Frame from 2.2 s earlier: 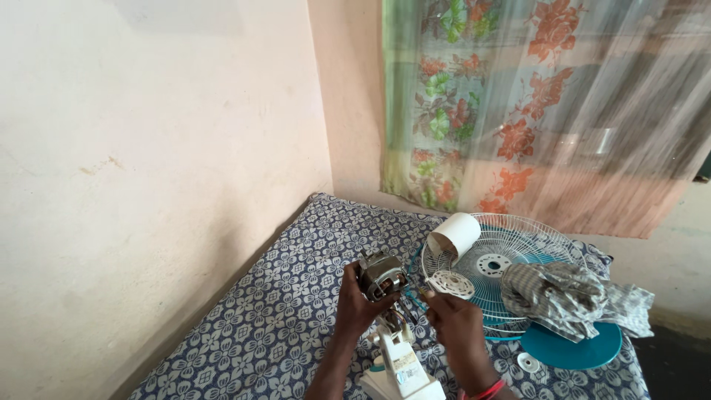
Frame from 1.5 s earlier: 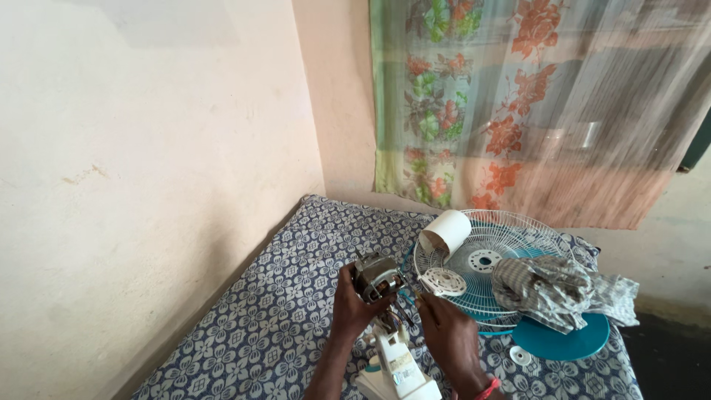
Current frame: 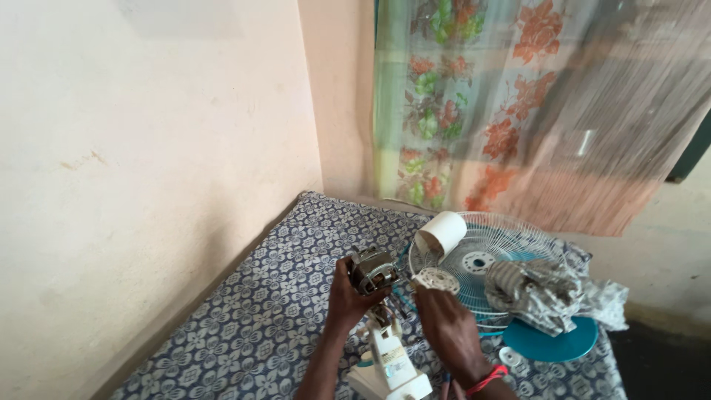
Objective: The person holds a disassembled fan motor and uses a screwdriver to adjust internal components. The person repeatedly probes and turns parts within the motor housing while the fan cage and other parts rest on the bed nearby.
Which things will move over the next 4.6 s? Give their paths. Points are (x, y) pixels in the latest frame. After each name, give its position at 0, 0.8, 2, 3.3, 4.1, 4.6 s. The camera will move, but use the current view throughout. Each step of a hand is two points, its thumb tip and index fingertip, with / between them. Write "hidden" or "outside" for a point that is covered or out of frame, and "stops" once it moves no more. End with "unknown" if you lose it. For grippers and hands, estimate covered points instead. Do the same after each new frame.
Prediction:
right hand: (416, 298)/(417, 289) (412, 299)/(413, 294) (412, 293)/(415, 300) (407, 296)/(413, 289) (407, 304)/(417, 300) (421, 293)/(402, 301)

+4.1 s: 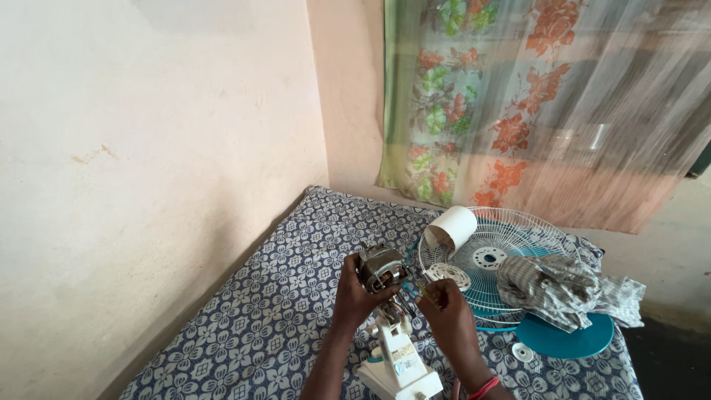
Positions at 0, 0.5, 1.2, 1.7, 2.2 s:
right hand: (419, 300)/(429, 297) (433, 289)/(414, 297) (428, 294)/(426, 293) (424, 297)/(431, 291) (429, 286)/(413, 295)

